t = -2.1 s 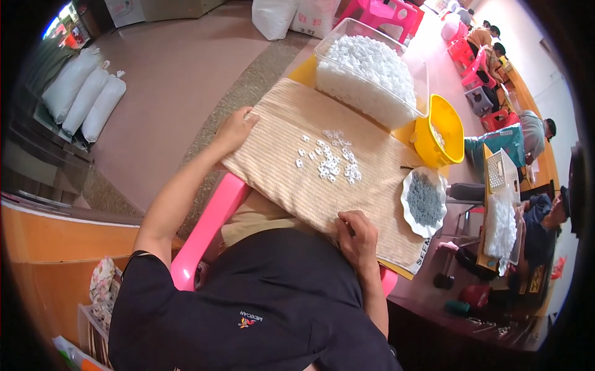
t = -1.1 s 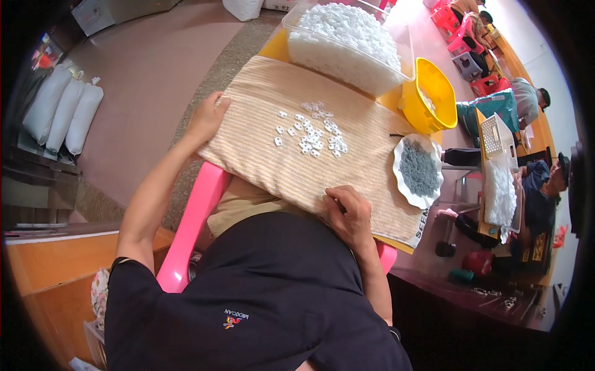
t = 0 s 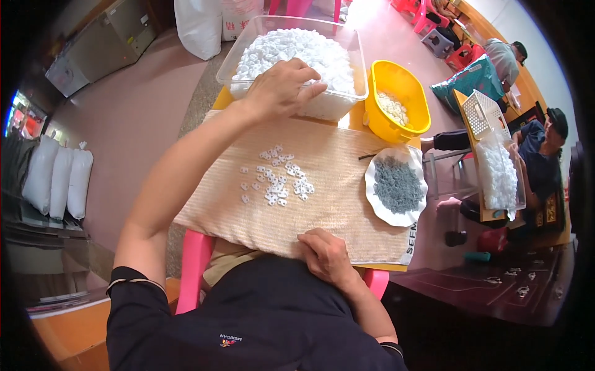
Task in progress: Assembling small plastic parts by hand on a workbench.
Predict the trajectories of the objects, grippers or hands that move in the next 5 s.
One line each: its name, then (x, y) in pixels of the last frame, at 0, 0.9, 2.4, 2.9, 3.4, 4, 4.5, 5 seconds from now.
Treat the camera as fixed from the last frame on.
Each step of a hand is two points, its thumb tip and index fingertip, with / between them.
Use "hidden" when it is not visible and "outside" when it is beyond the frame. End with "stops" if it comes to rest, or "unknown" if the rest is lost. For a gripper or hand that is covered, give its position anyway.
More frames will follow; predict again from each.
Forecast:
handful of white plastic parts: hidden hidden (312, 59) (309, 49) (308, 44) stops
left hand: (321, 87)/(313, 76) (283, 60)/(283, 53) (290, 23)/(299, 38) (290, 18)/(300, 30) (290, 15)/(299, 28) (293, 14)/(303, 26) stops
right hand: (305, 245)/(304, 238) (358, 115)/(357, 105) (309, 31)/(303, 32) (305, 21)/(300, 20) (305, 18)/(303, 17) (305, 19)/(303, 17) (306, 22)/(304, 21) (304, 17)/(303, 16)

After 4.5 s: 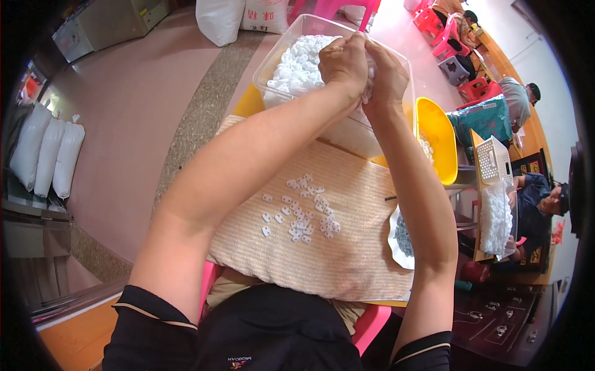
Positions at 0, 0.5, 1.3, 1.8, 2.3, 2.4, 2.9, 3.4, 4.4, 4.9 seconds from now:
handful of white plastic parts: (369, 74) (374, 71) (339, 136) (317, 183) (312, 193) (313, 195) (310, 199) stops
left hand: (356, 34)/(362, 49) (361, 30)/(368, 46) (330, 78)/(342, 96) (312, 148)/(319, 153) (310, 155)/(313, 158) (310, 155)/(313, 158) (310, 154)/(314, 156) (307, 153)/(311, 158) (289, 158)/(288, 158) (279, 171)/(277, 166)
right hand: (372, 43)/(367, 40) (376, 39)/(371, 36) (352, 96)/(346, 86) (322, 159)/(322, 149) (319, 167)/(317, 158) (319, 168)/(318, 158) (317, 171)/(316, 163) (315, 175)/(315, 166) (307, 200)/(308, 188) (309, 206)/(307, 190)

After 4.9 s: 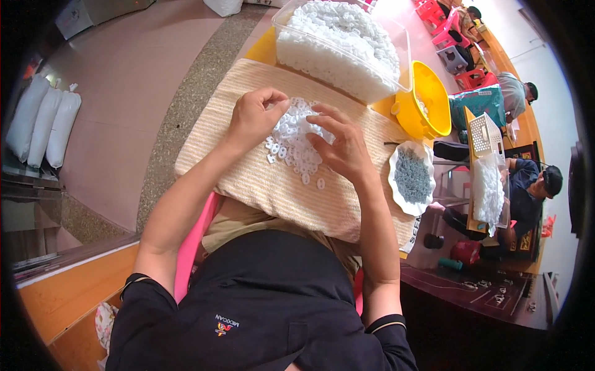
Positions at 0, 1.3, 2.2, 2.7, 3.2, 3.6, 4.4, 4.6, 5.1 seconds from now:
small white plastic part: hidden hidden hidden hidden (334, 169) (330, 169) (332, 183) (328, 187) (327, 186)
left hand: (286, 104)/(284, 102) (288, 123)/(285, 117) (298, 137)/(298, 131) (302, 146)/(302, 141) (302, 145)/(302, 141) (320, 171)/(321, 165) (328, 180)/(329, 180) (325, 182)/(328, 182) (323, 185)/(327, 183)
right hand: (314, 135)/(313, 119) (338, 167)/(342, 151) (325, 191)/(329, 186) (334, 184)/(337, 178) (338, 174)/(340, 170) (338, 176)/(335, 176) (335, 186)/(330, 183) (336, 187)/(328, 187) (333, 188)/(326, 188)

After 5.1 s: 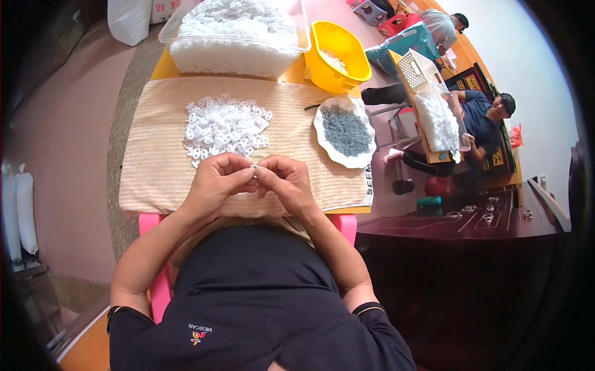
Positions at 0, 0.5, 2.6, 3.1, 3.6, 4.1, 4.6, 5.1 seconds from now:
small white plastic part: (255, 170) (256, 171) (256, 177) (255, 176) (255, 175) (255, 175) (257, 177) (271, 188)
right hand: (259, 169)/(255, 172) (260, 174)/(257, 171) (333, 161)/(338, 156) (334, 159)/(337, 156) (336, 157)/(338, 157) (344, 151)/(345, 151) (347, 148)/(349, 150) (345, 151)/(342, 154)

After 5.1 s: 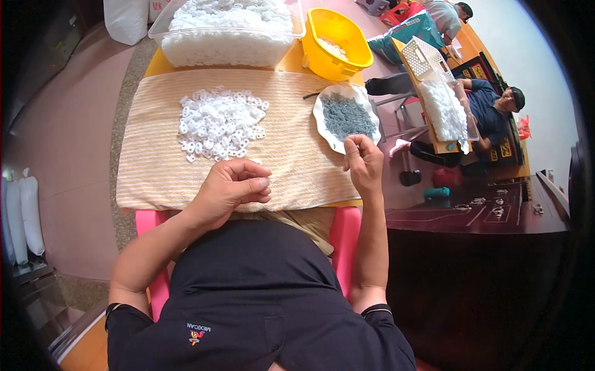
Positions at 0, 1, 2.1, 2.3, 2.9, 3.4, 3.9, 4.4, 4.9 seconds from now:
small white plastic part: (268, 181) (303, 181) (300, 188) (298, 187) (292, 186) (293, 182) (292, 181) (292, 180) (288, 171)
tiny grey plastic insert: (349, 138) (308, 171) (306, 178) hidden hidden hidden hidden hidden hidden
tiny grey plastic insert: hidden hidden hidden hidden hidden (317, 162) (295, 172) stops
left hand: (264, 179)/(267, 175) (299, 168)/(305, 177) (301, 176)/(304, 185) (299, 175)/(301, 184) (293, 173)/(294, 181) (291, 172)/(292, 180) (289, 172)/(292, 179) (286, 172)/(292, 176) (282, 172)/(285, 167)
right hand: (347, 141)/(344, 144) (309, 171)/(311, 174) (311, 176)/(309, 180) (317, 172)/(317, 171) (343, 144)/(349, 138) (318, 167)/(316, 154) (298, 178)/(295, 170) (297, 173)/(294, 170) (296, 172)/(294, 172)

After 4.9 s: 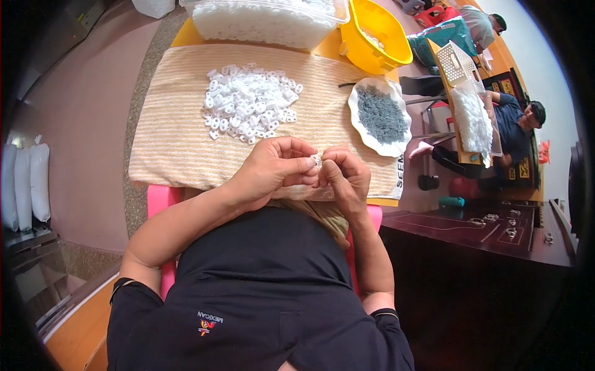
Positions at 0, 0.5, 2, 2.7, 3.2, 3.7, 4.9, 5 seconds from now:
small white plastic part: (317, 160) (316, 160) (313, 161) (313, 161) (313, 159) (292, 157) (263, 138) (263, 138)
left hand: (311, 160)/(315, 155) (310, 160)/(314, 154) (310, 164)/(312, 158) (311, 164)/(313, 158) (310, 161)/(313, 157) (289, 159)/(292, 153) (256, 137)/(259, 130) (256, 139)/(260, 132)
right hand: (325, 162)/(323, 162) (325, 160)/(321, 160) (318, 161)/(315, 164) (319, 159)/(316, 167) (322, 161)/(316, 161) (328, 149)/(322, 146) (289, 153)/(291, 146) (288, 154)/(291, 147)

